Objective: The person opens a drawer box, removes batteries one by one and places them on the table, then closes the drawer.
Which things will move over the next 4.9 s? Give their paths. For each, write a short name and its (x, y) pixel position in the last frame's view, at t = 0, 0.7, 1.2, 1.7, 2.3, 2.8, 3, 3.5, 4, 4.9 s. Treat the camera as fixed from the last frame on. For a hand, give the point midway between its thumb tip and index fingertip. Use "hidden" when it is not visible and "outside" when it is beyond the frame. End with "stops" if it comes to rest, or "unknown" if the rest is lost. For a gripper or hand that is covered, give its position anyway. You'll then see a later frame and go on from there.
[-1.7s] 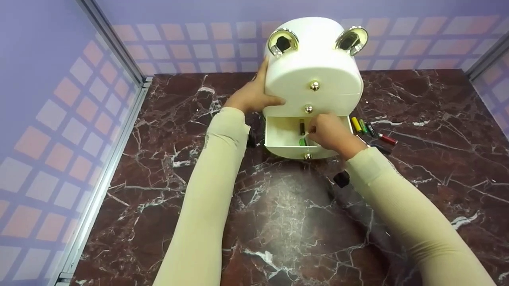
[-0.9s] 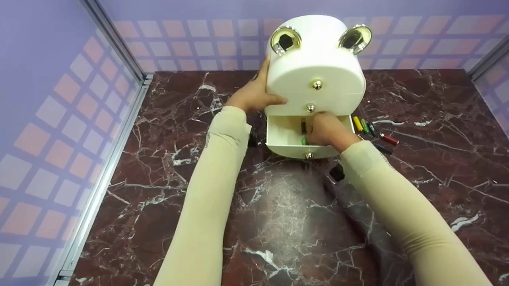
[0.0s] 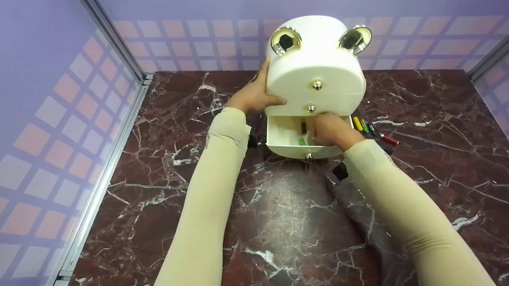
light blue battery: (313, 137) (321, 132) (331, 129) (345, 126) (361, 125) (376, 127) (379, 131) (375, 145) (369, 154) (370, 157)
right hand: (318, 135) (324, 133) (329, 129) (342, 126) (357, 126) (374, 127) (375, 131) (371, 144) (366, 153) (366, 157)

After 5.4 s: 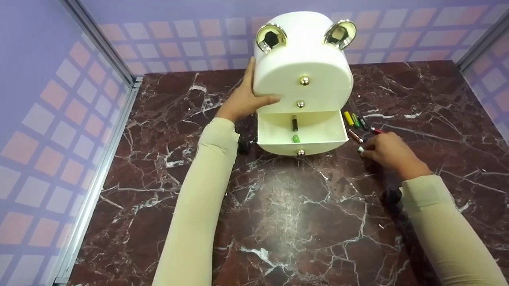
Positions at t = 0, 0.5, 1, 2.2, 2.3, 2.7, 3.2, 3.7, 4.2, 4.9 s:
right hand: (358, 150) (358, 149) (359, 149) (335, 121) (331, 121) (322, 123) (309, 126) (303, 128) (295, 133) (289, 139)

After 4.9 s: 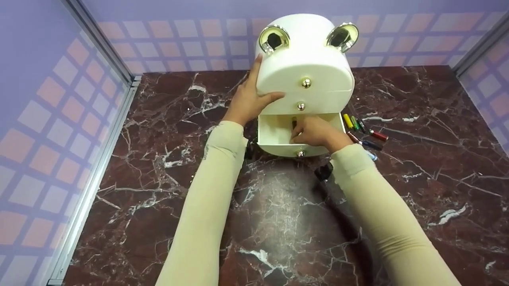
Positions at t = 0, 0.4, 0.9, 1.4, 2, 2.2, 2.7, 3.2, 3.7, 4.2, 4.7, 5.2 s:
bright green battery: hidden hidden (295, 140) (297, 139) (306, 138) (309, 135) (317, 133) (325, 132) (337, 130) (350, 129) (357, 131) (361, 134)
right hand: (289, 140) (293, 141) (297, 137) (296, 138) (306, 135) (308, 134) (316, 132) (324, 131) (334, 130) (344, 129) (353, 130) (358, 134)

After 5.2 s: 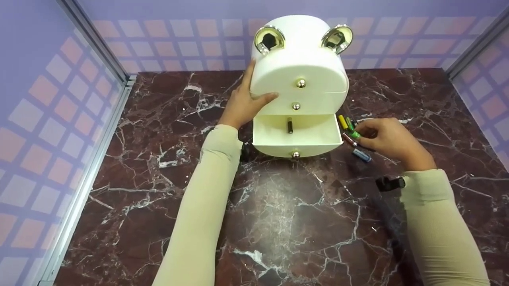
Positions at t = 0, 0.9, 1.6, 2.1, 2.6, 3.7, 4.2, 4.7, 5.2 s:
bright green battery: (355, 135) (362, 144) (363, 148) (363, 149) (360, 150) (363, 152) stops
right hand: (353, 135) (360, 142) (362, 147) (361, 148) (361, 149) (360, 146) (358, 141) (355, 136) (345, 136)

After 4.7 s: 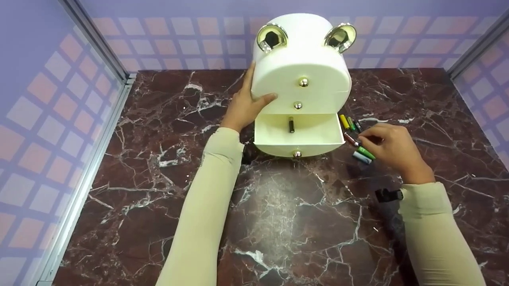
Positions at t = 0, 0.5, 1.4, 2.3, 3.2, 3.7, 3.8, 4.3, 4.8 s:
right hand: (357, 136) (347, 136) (337, 134) (323, 134) (301, 129) (295, 128) (293, 128) (290, 131) (288, 133)

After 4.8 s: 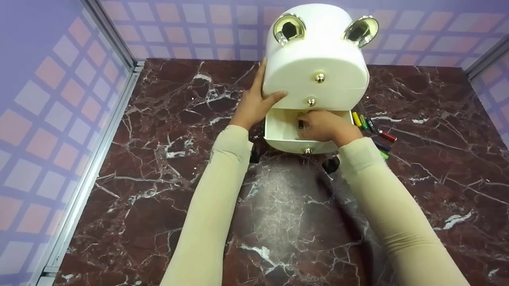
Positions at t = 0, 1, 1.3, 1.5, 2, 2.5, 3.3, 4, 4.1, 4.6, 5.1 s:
black battery: (301, 124) (299, 129) (301, 131) (303, 131) (307, 128) (312, 128) (325, 132) (339, 134) (341, 134) (349, 135) (355, 135)
right hand: (299, 129) (299, 131) (298, 131) (298, 130) (303, 128) (307, 127) (321, 131) (335, 132) (337, 132) (345, 133) (351, 133)

